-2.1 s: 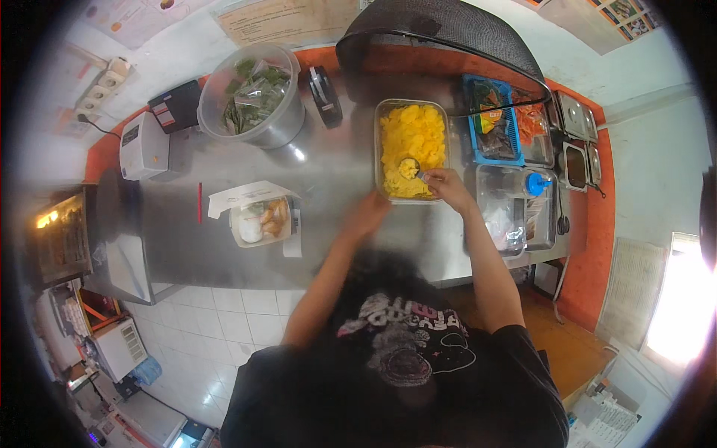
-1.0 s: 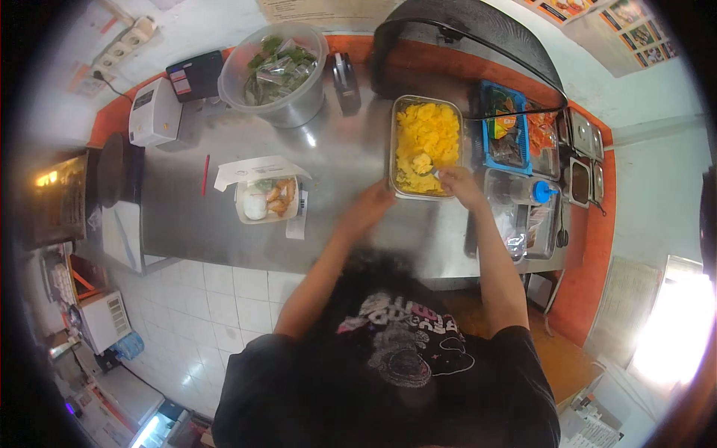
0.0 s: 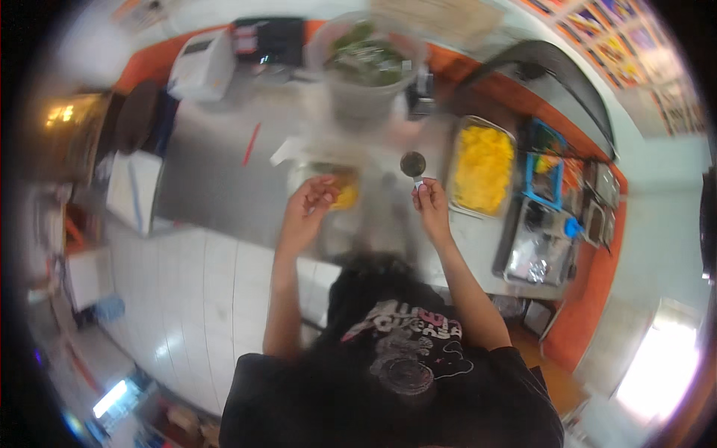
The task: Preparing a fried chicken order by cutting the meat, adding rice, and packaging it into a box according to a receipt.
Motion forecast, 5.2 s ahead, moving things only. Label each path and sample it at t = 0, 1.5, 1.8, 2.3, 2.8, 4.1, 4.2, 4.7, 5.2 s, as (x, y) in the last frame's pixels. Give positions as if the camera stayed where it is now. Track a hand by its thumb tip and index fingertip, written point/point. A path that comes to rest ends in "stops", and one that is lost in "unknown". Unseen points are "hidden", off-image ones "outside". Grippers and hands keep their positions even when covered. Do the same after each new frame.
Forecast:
metal serving scoop: (414, 167) (467, 191) (467, 191) (467, 191) hidden hidden hidden hidden hidden
black mesh food cover: (543, 87) (470, 185) stops
small clear plastic sauce bag: hidden (528, 270) (533, 274) (557, 266) (572, 265) (591, 250) stops
small steel pan lid: (609, 227) (609, 227) (609, 227) (609, 227) (609, 227) (607, 224) (602, 222) (614, 198) (611, 193)
left hand: (333, 197)/(334, 180) (455, 264)/(456, 251) (533, 285)/(538, 280) (555, 264)/(555, 257) (569, 265)/(568, 261) (589, 257)/(596, 241) (588, 257)/(594, 241) stops
right hand: (423, 188)/(418, 186) (530, 271)/(528, 271) (533, 268)/(530, 268) (567, 268)/(564, 264) (578, 267)/(574, 265) (604, 222)/(604, 222) (600, 223)/(600, 223) (613, 202)/(614, 200) (609, 218)/(607, 218)

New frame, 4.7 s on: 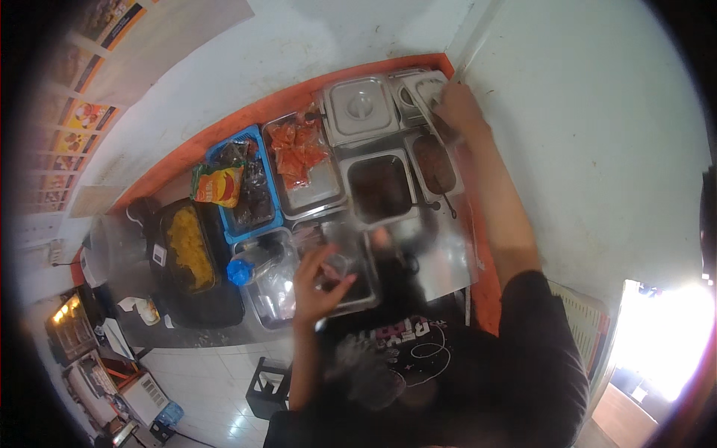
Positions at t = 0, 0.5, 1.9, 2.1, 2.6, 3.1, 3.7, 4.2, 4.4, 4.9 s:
small clear plastic sauce bag: (333, 271) (330, 268) (325, 277) (326, 274) (347, 229) (379, 209) (359, 239) (360, 244) (356, 246) (375, 178)
long dark sauce spoon: (445, 196) (445, 196) (440, 180) (441, 189) (444, 177) (446, 178) (433, 181) (426, 194) (430, 193) (447, 173)
left hand: (349, 277)/(335, 247) (346, 274)/(329, 244) (345, 280)/(329, 248) (344, 279)/(327, 246) (361, 242)/(350, 204) (392, 224)/(388, 187) (371, 251)/(364, 214) (371, 260)/(366, 224) (367, 260)/(361, 226) (382, 195)/(380, 162)
right hand: (438, 107)/(444, 100) (445, 139)/(446, 139) (458, 189)/(451, 182) (453, 195)/(446, 189) (463, 192)/(455, 187) (462, 196)/(454, 185) (447, 201)/(442, 192) (441, 205)/(434, 196) (444, 199)/(438, 192) (468, 195)/(458, 190)

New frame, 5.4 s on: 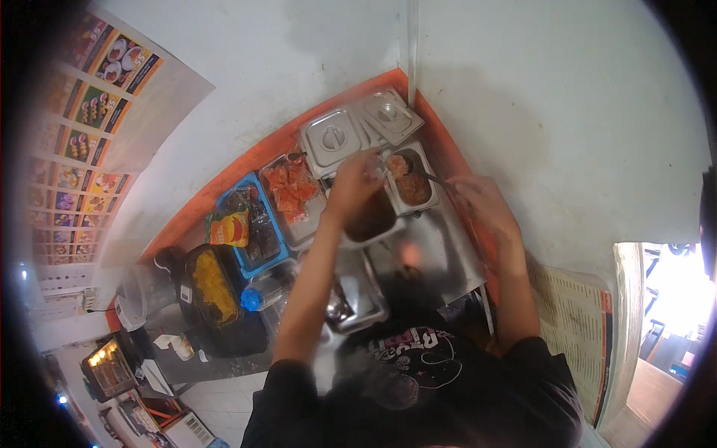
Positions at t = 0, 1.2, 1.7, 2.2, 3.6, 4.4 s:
small clear plastic sauce bag: (374, 170) (416, 173) (393, 164) (396, 180) (287, 335) (240, 382)
small steel pan lid: (389, 115) (389, 115) (389, 115) (389, 115) (385, 114) (408, 173)
long dark sauce spoon: (423, 175) (436, 176) (445, 163) (429, 204) (429, 204) hidden
left hand: (382, 181)/(378, 150) (428, 182)/(419, 142) (402, 168)/(377, 128) (394, 178)/(364, 115) (288, 323)/(264, 308) (230, 386)/(216, 384)
right hand: (458, 185)/(448, 185) (462, 191)/(459, 184) (469, 180)/(460, 171) (414, 170)/(408, 158) (388, 113)/(390, 108) (406, 163)/(414, 149)

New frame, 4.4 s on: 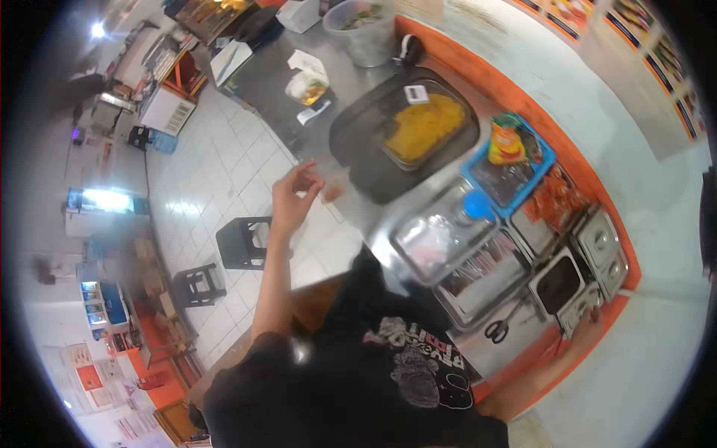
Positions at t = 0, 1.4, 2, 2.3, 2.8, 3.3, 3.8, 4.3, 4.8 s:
small clear plastic sauce bag: (327, 190) (307, 82) (307, 82) (307, 82) (307, 82) (307, 82) (307, 82) (307, 82) hidden
small steel pan lid: (581, 310) (545, 256) stops
red pen: hidden (315, 73) (294, 97) (312, 134) (333, 159) (333, 147) (330, 150) (335, 136) (338, 138)
white paper receipt: (314, 111) (314, 111) (314, 111) (314, 111) (311, 130) (312, 126) (315, 130) stops
left hand: (323, 183)/(317, 162) (301, 80)/(302, 76) (279, 95)/(280, 96) (279, 120)/(283, 120) (298, 135)/(311, 130) (297, 136)/(308, 131) (298, 136)/(308, 131) (298, 99)/(306, 86) (298, 106)/(308, 88)
right hand: (587, 306)/(594, 306) (285, 140)/(294, 137) (275, 124)/(286, 110) (283, 123)/(290, 112) (315, 132)/(318, 134) (316, 126)/(318, 126) (314, 129)/(316, 129) (323, 122)/(333, 109) (307, 116)/(322, 97)

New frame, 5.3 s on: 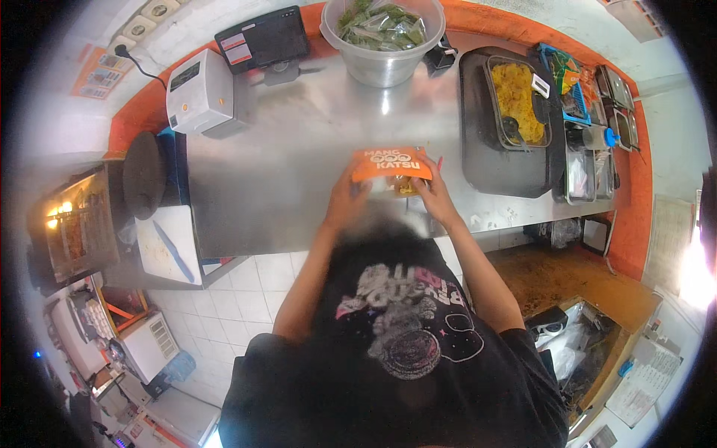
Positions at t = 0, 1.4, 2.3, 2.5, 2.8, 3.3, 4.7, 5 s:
orange and white takeaway box: (391, 168) (410, 183) (413, 178) (411, 177) (408, 174) (407, 174) (410, 177) (407, 181)
white paper receipt: (414, 199) (414, 199) (414, 199) (414, 199) (414, 199) (414, 199) (425, 211) (433, 217)
left hand: (372, 187)/(359, 161) (387, 203)/(402, 175) (396, 192)/(407, 170) (394, 192)/(406, 167) (390, 192)/(403, 163) (391, 192)/(401, 166) (410, 203)/(408, 169) (375, 158)/(364, 136)
right hand: (414, 181)/(417, 157) (431, 203)/(424, 184) (533, 290)/(535, 285) (537, 338)/(532, 339) (532, 331)/(528, 328) (518, 333)/(514, 333) (427, 201)/(437, 197) (436, 219)/(439, 211)

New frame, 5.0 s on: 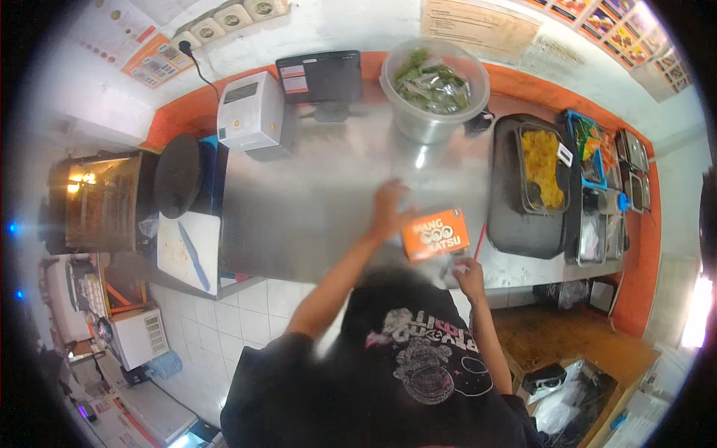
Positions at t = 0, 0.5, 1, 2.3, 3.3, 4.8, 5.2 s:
orange and white takeaway box: (435, 234) (435, 238) (436, 241) (430, 222) (429, 238) (513, 435) (505, 417)
white paper receipt: (453, 270) (443, 236) (439, 234) (438, 236) (439, 261) (532, 447) (515, 435)
left hand: (409, 208)/(402, 187) (315, 123)/(296, 95) (312, 121)/(295, 93) (426, 247)/(428, 221) (425, 267)/(433, 238) (515, 439)/(531, 436) (503, 424)/(516, 424)
right hand: (455, 272)/(459, 265) (457, 248)/(448, 226) (450, 252)/(448, 220) (528, 392)/(529, 396) (522, 382)/(518, 377) outside (496, 446)/(495, 445)

